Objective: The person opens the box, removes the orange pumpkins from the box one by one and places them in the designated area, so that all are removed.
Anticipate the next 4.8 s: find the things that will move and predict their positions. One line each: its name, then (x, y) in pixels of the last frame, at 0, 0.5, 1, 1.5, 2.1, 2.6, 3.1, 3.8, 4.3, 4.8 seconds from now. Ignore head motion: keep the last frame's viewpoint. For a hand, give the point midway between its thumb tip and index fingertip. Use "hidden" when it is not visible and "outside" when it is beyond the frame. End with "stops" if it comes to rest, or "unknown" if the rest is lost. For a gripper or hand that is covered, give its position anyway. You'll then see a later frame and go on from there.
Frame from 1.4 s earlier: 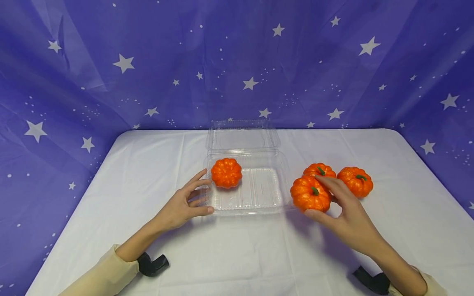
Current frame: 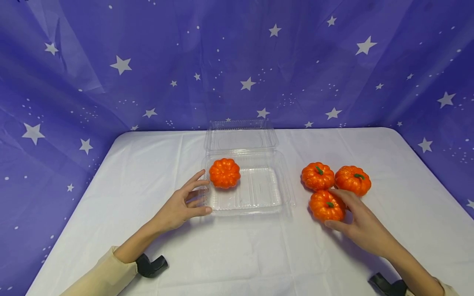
right hand: (326, 207) (327, 205) (327, 205) (329, 204) (323, 200) (289, 192) (257, 178) (230, 167) (226, 173) (226, 176)

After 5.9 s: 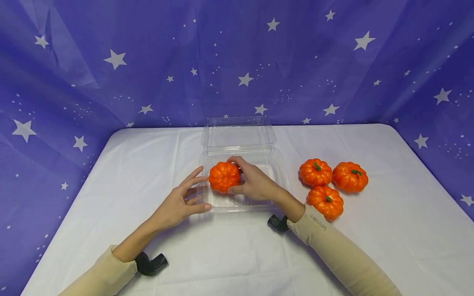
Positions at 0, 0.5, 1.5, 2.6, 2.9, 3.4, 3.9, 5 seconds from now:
small orange pumpkin: (224, 178) (226, 177) (242, 176) (263, 188) (272, 187) (286, 185) (300, 189) (355, 195)
right hand: (225, 177) (227, 177) (241, 177) (263, 186) (272, 183) (285, 189) (302, 195) (356, 195)

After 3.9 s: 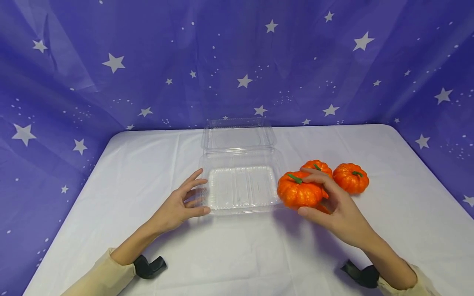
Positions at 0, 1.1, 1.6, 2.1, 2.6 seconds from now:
small orange pumpkin: (300, 191) (355, 197) (367, 203) (369, 208) (364, 209)
right hand: (302, 197) (356, 197) (372, 199) (372, 205) (368, 208)

